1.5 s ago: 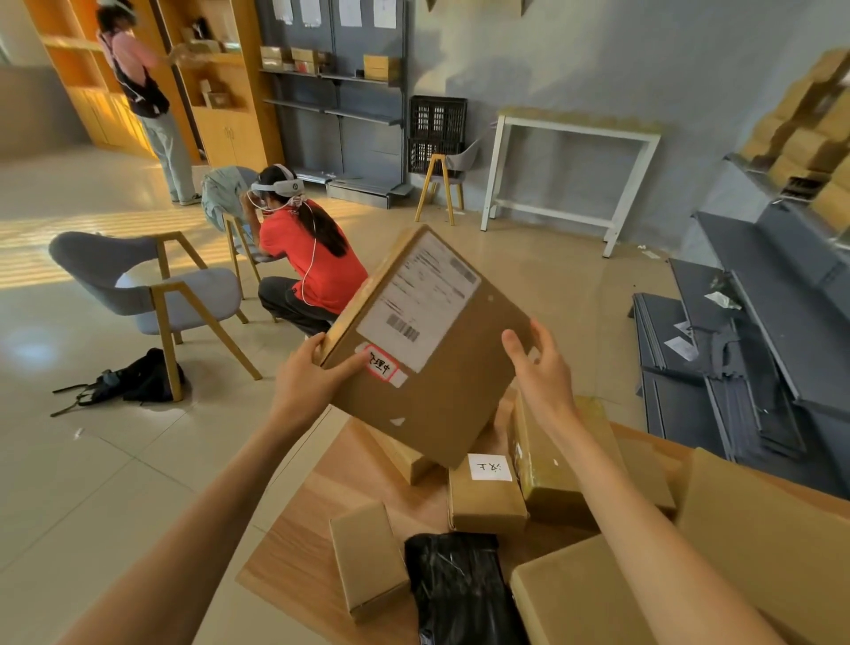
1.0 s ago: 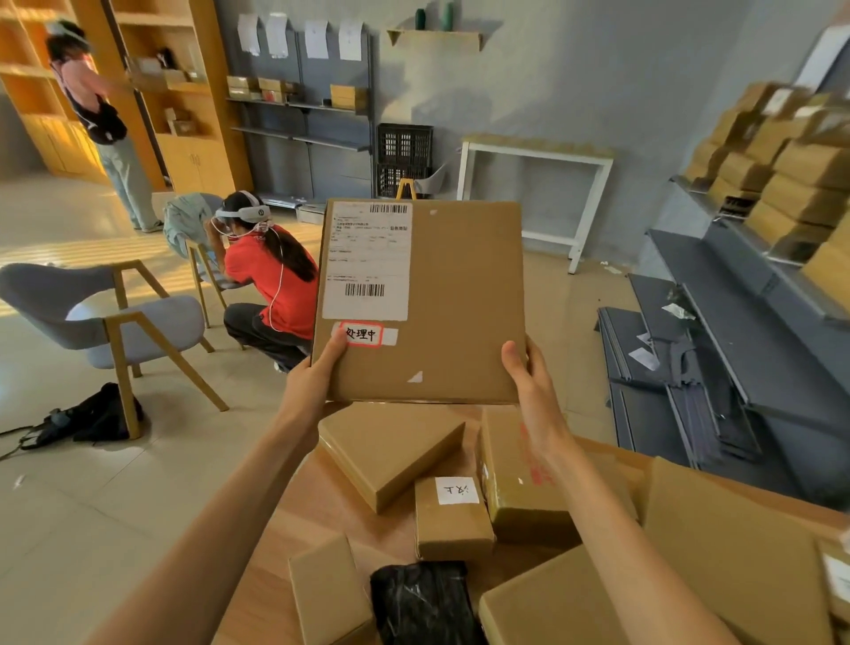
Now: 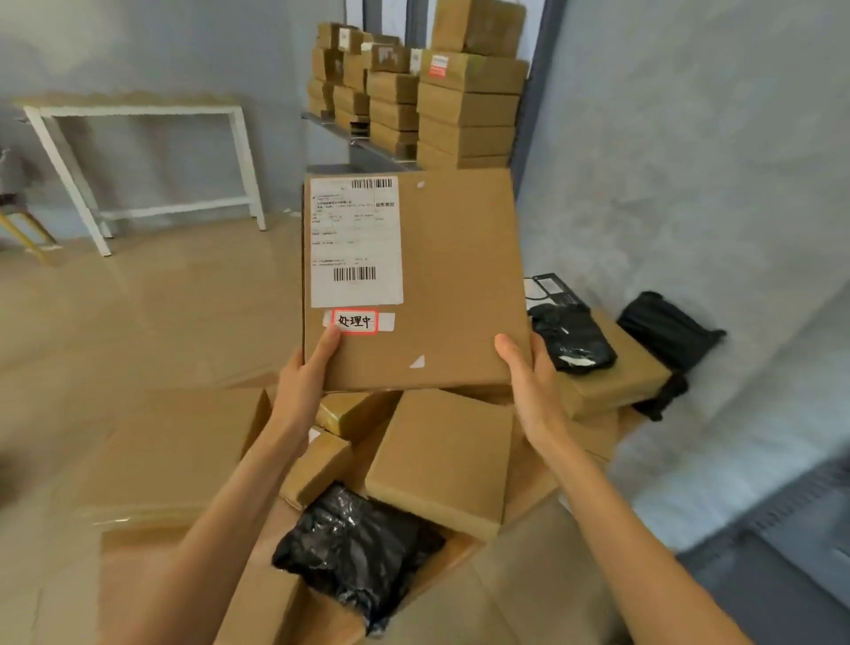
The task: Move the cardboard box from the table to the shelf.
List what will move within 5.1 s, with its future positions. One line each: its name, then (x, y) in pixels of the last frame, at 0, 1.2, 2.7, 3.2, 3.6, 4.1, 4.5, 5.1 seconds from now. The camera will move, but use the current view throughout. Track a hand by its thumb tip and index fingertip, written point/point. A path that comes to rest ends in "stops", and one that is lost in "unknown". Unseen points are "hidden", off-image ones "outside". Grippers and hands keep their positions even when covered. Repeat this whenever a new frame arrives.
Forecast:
flat cardboard box with 处理中 sticker: (414, 279) outside hidden hidden hidden hidden hidden hidden
left hand: (341, 328)/(336, 336) outside unknown

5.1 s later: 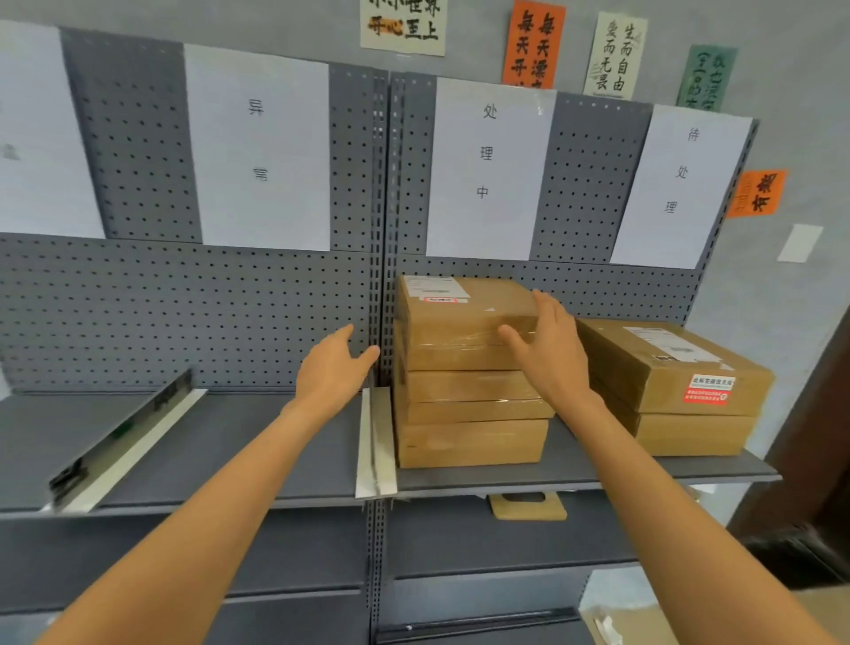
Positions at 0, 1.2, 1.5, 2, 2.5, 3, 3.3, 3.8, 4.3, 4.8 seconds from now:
right hand: (502, 323)/(539, 287) outside unknown

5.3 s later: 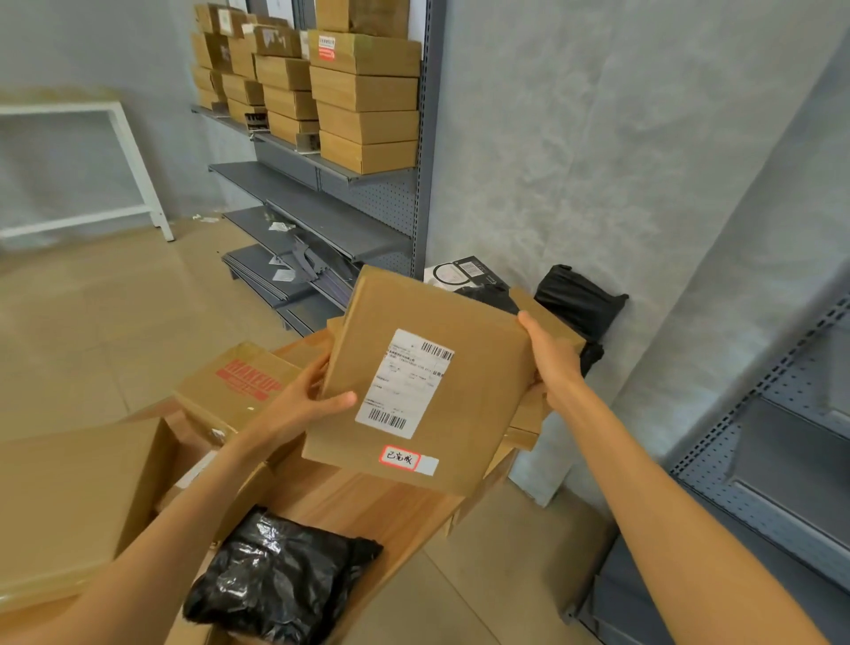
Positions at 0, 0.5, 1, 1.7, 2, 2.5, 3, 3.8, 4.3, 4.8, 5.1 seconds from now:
flat cardboard box with 已完成 sticker on white strip: (418, 382) (431, 340) (600, 288) outside outside outside outside outside outside hidden hidden
left hand: (361, 397)/(346, 348) (361, 348)/(360, 360) (526, 281)/(518, 306) outside/(830, 321) outside outside outside (713, 304)/(694, 267) (382, 316)/(376, 278) (115, 441)/(107, 412) (5, 516)/outside
right hand: (521, 310)/(529, 335) (527, 308)/(511, 320) (685, 332)/(697, 318) outside outside outside outside outside (548, 316)/(551, 272) (315, 341)/(310, 294) (213, 389)/(205, 341)

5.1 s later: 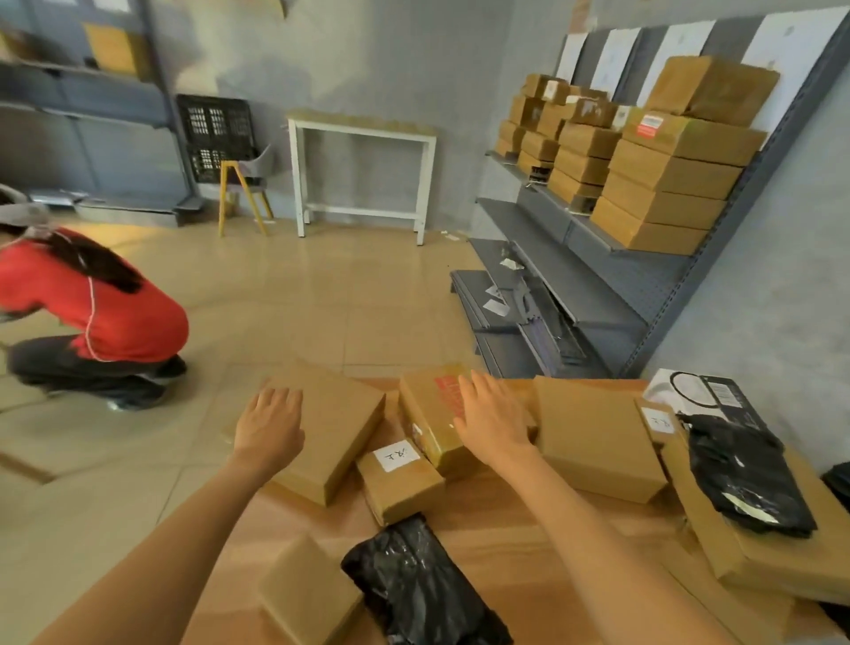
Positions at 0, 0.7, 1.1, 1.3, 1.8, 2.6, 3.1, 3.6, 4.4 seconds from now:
wide flat cardboard box with 已完成 sticker: (323, 428) (323, 428) (323, 428) (298, 418) (291, 400) (292, 363) (287, 370) (318, 328) (332, 350)
left hand: (301, 422)/(298, 391) (223, 430)/(218, 399) (216, 443)/(217, 414) (227, 450)/(234, 429) (226, 398)/(235, 382) (231, 293)/(256, 274) (239, 337)/(294, 290) (256, 287)/(271, 279) (252, 299)/(292, 280)
right hand: (452, 408)/(462, 364) (359, 425)/(370, 391) (314, 478)/(350, 457) (299, 485)/(322, 482) (307, 425)/(327, 421) (361, 324)/(362, 351) (344, 304)/(352, 326) (371, 311)/(426, 323) (355, 329)/(400, 308)

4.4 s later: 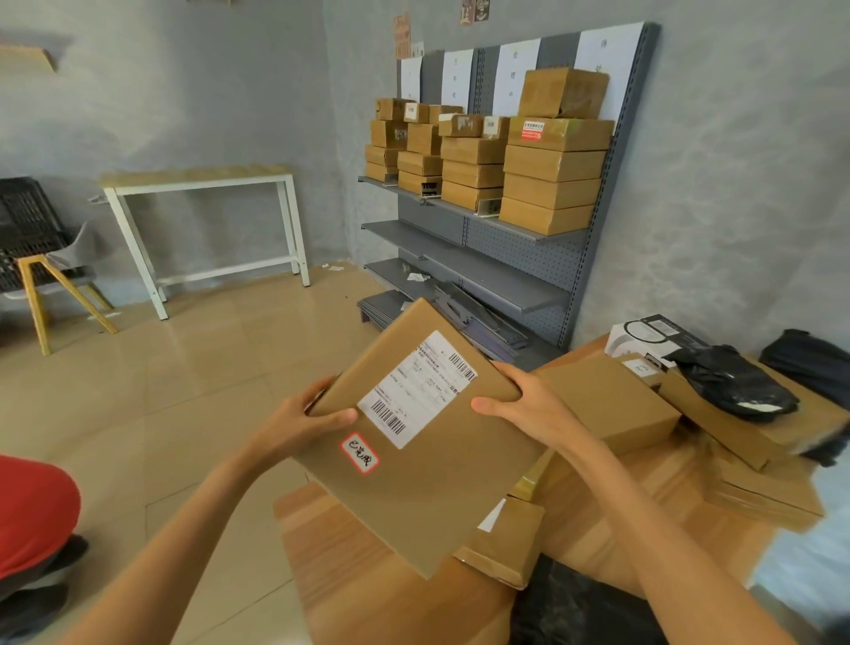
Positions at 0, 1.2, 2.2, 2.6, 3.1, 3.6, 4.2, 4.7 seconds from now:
wide flat cardboard box with 已完成 sticker: (422, 434) (600, 351) outside outside outside outside outside outside
left hand: (359, 419)/(350, 376) (550, 371)/(554, 383) outside outside outside outside outside outside
right hand: (470, 401)/(484, 359) (733, 407)/(718, 394) outside outside outside outside outside outside

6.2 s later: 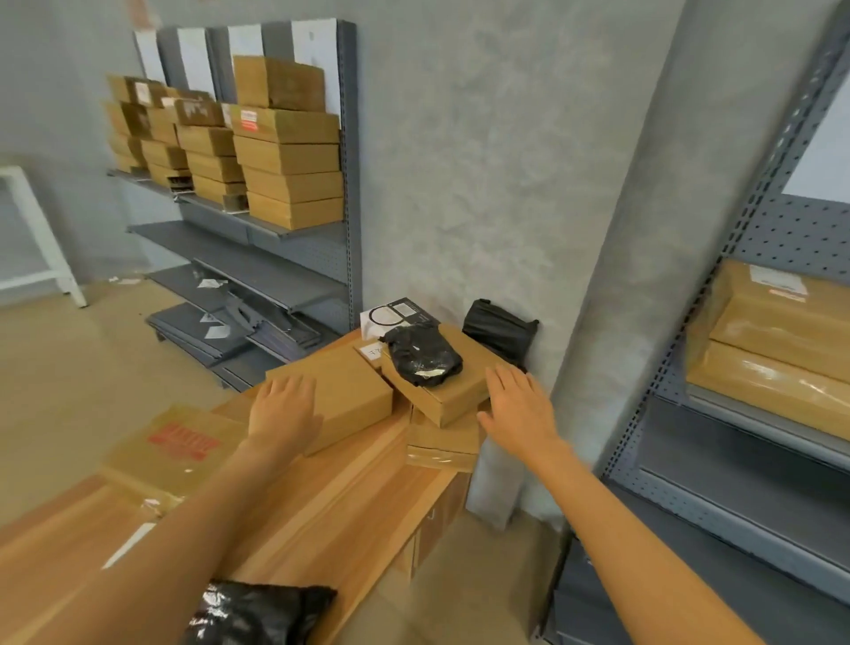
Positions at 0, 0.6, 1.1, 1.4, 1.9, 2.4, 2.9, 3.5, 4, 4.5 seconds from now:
smaller thick cardboard box with 已完成 sticker: (339, 395) (339, 395) (339, 395) (339, 395) (333, 404) (326, 391) (309, 348) (321, 320) stops
left hand: (322, 409)/(313, 381) (263, 427)/(254, 406) (291, 427)/(287, 420) (295, 433)/(288, 432) (310, 435)/(293, 433) (290, 391)/(279, 390) (250, 299)/(245, 336) (274, 294)/(247, 298) (269, 284)/(248, 285) (279, 268)/(256, 270)
right hand: (479, 408)/(490, 363) (382, 391)/(382, 362) (378, 400)/(379, 376) (376, 402)/(392, 379) (375, 399)/(388, 392) (366, 373)/(385, 367) (355, 296)/(358, 290) (380, 268)/(377, 272) (380, 268)/(387, 269) (364, 271)/(377, 267)

